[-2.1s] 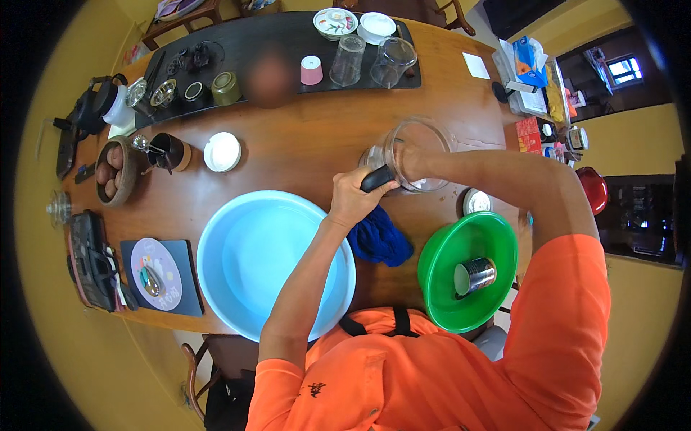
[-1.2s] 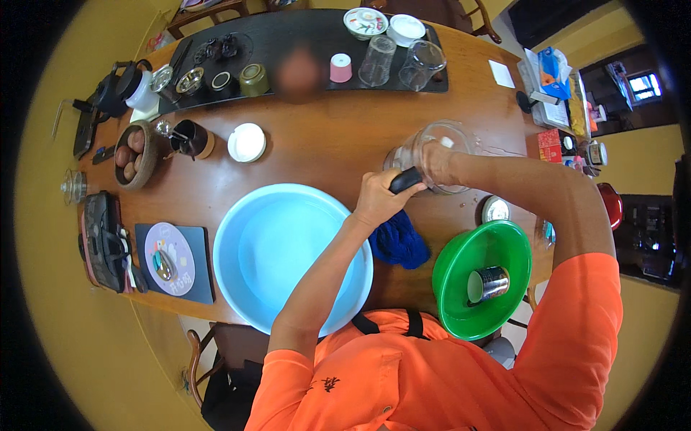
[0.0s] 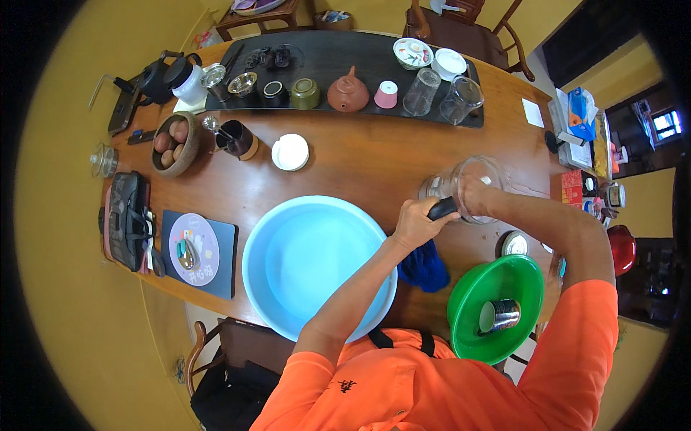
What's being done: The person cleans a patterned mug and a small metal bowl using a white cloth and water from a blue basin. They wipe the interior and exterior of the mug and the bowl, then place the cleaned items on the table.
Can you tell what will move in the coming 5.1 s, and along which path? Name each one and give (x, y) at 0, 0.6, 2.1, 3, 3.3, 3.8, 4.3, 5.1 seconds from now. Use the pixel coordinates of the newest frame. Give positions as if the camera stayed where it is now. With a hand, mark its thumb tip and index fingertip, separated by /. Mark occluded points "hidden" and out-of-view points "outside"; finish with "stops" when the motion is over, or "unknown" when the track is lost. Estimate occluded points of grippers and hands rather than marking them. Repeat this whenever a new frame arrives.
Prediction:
glass kettle with black handle: (464, 192) (466, 194) (502, 187) (262, 321) (254, 312) (250, 303) (246, 327) (488, 195)
white cloth: (441, 187) (441, 188) (500, 171) (350, 257) (352, 257) (344, 272) (342, 277) (347, 285)
left hand: (458, 217)/(443, 210) (458, 217)/(441, 211) (488, 200)/(474, 179) (289, 311)/(264, 298) (286, 311)/(277, 305) (276, 311)/(278, 308) (271, 310)/(247, 294) (447, 162)/(434, 169)
right hand: (461, 209)/(462, 203) (445, 206)/(444, 203) (499, 173)/(500, 156) (353, 243)/(349, 237) (357, 243)/(352, 237) (348, 264)/(346, 255) (347, 268)/(349, 265) (354, 277)/(347, 260)

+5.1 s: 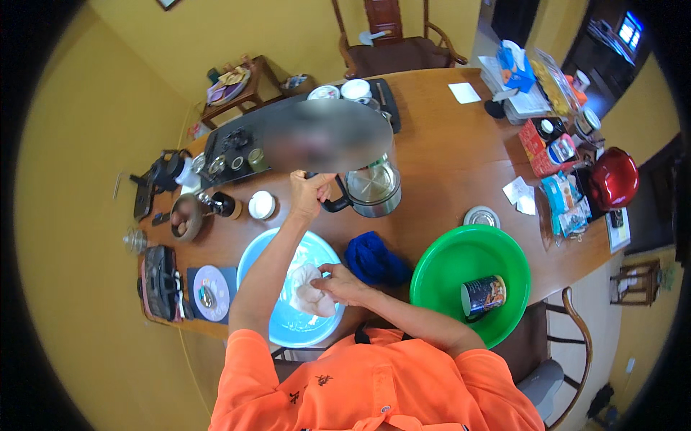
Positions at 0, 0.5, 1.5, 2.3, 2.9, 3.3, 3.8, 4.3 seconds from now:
glass kettle with black handle: (369, 181) (398, 170) (404, 184) stops
white cloth: (311, 291) (316, 300) (327, 284) (335, 289) (340, 293) (333, 289) stops
small metal bowl: (217, 165) (217, 165) (217, 165) (217, 165) (216, 161) (248, 187) (276, 226) (274, 225)
left hand: (333, 170)/(326, 179) (371, 184)/(368, 185) (316, 226)/(316, 222) (221, 180)/(216, 173) (216, 173)/(216, 169) (242, 206)/(240, 198) (273, 247)/(262, 236) (272, 248)/(267, 239)
right hand: (310, 282)/(311, 273) (312, 287)/(313, 280) (331, 268)/(327, 269) (338, 273)/(335, 270) (343, 279)/(339, 275) (337, 274)/(335, 272) (341, 271)/(339, 269) (337, 268)/(334, 266)

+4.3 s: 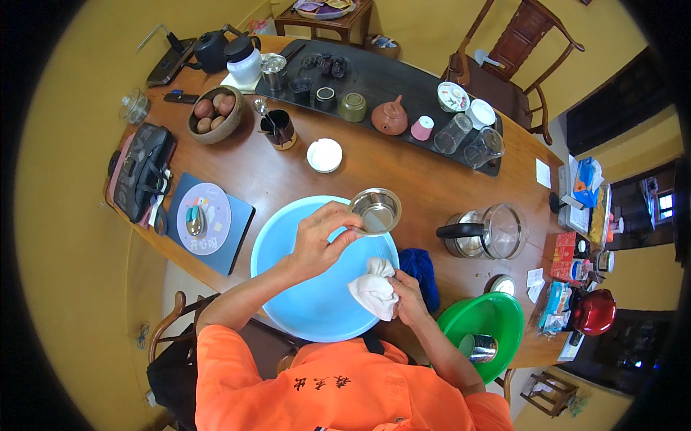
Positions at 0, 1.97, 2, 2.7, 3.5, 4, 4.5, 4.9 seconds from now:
white cloth: (375, 290) (329, 299) (328, 291) (325, 277) (313, 260) (335, 298) (333, 271) (326, 258)
small metal bowl: (375, 211) (387, 191) stops
left hand: (355, 234)/(358, 223) (332, 262)/(329, 253) (332, 261)/(331, 250) (330, 258)/(334, 243) (317, 242)/(319, 238) (289, 258)/(336, 233) (347, 246)/(334, 243) (333, 236)/(327, 236)
right hand: (387, 274)/(379, 268) (316, 296)/(309, 295) (317, 297)/(308, 294) (327, 279)/(316, 287) (309, 292)/(328, 253) (343, 291)/(309, 292) (319, 282)/(320, 283) (310, 275)/(320, 254)

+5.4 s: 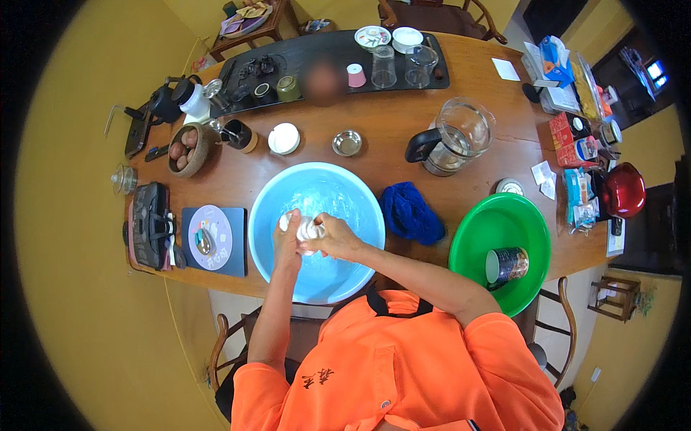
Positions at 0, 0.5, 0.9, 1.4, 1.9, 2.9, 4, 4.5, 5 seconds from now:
white cloth: (304, 228) (299, 234) (292, 227) (309, 230) (310, 253) (518, 273) (548, 308) (535, 297) (533, 294)
dark patterned mug: (506, 265) (506, 265) (506, 265) (506, 265) (506, 265) hidden (516, 264) (522, 268) (498, 259)
left hand: (295, 212)/(298, 211) (272, 219)/(286, 202) (271, 225)/(285, 211) (270, 218)/(284, 205) (289, 224)/(310, 201) (472, 271)/(475, 260) (496, 241)/(505, 255) (520, 258)/(514, 265) (484, 293)/(472, 282)
right hand: (302, 244)/(312, 228) (306, 235)/(309, 231) (301, 232)/(306, 219) (317, 207)/(309, 205) (299, 236)/(294, 226) (540, 261)/(531, 248) (567, 304)/(565, 287) (551, 284)/(549, 275) (551, 280)/(542, 267)

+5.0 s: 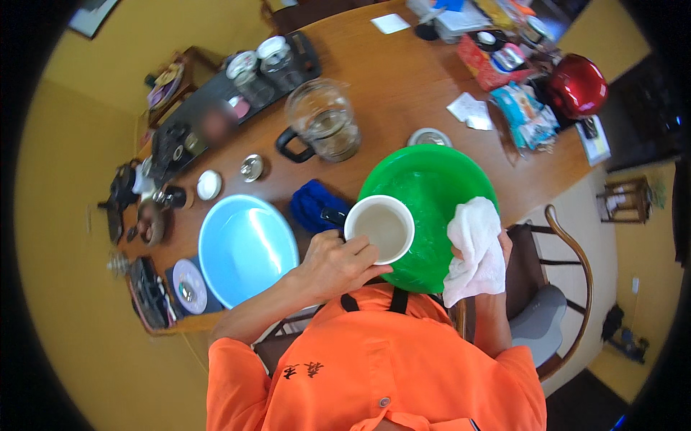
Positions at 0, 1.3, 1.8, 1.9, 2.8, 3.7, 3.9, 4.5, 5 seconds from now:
white cloth: (475, 249) (255, 246) (279, 296) (290, 290) (257, 275) (265, 256) (238, 274) (244, 271) (249, 269)
dark patterned mug: (376, 231) (240, 275) (242, 289) (240, 286) (246, 279) (212, 268) (234, 266) (230, 279) (192, 272)
left hand: (387, 269)/(359, 263) (228, 265)/(244, 257) (237, 270)/(252, 261) (236, 268)/(250, 260) (251, 251)/(262, 251) (218, 244)/(222, 238) (233, 247)/(241, 242) (228, 260)/(235, 255) (200, 256)/(201, 249)
right hand: (494, 225)/(476, 214) (244, 239)/(244, 217) (268, 295)/(259, 290) (267, 288)/(263, 282) (265, 280)/(260, 277) (247, 239)/(241, 239) (241, 271)/(227, 262) (263, 288)/(255, 286) (225, 248)/(226, 247)

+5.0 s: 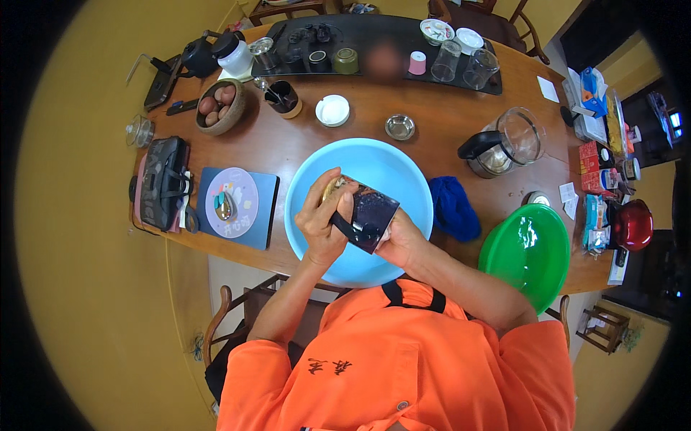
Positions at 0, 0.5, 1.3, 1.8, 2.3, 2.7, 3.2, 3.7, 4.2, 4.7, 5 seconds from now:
white cloth: (384, 234) (448, 205) (416, 239) (402, 239) (393, 239) (398, 239) (494, 193) (436, 212) (375, 155) (336, 239) (335, 233)
dark patterned mug: (363, 213) (341, 212) (384, 245) (381, 240) (377, 220) (366, 225) (402, 264) (377, 261) (335, 242) (303, 220) (310, 216)
left hand: (349, 192)/(351, 184) (321, 195)/(331, 191) (362, 206)/(378, 215) (372, 212)/(379, 217) (357, 190)/(359, 188) (341, 196)/(356, 198) (381, 227)/(406, 234) (344, 218)/(364, 224) (297, 217)/(314, 219) (306, 210)/(312, 194) (313, 210)/(323, 194)
right hand: (367, 197)/(361, 195) (473, 214)/(457, 186) (445, 263)/(428, 222) (411, 254)/(403, 247) (370, 203)/(364, 204) (412, 241)/(405, 217) (526, 205)/(503, 160) (480, 188)/(462, 155) (384, 104)/(375, 100) (363, 201)/(352, 191) (365, 185)/(353, 175)

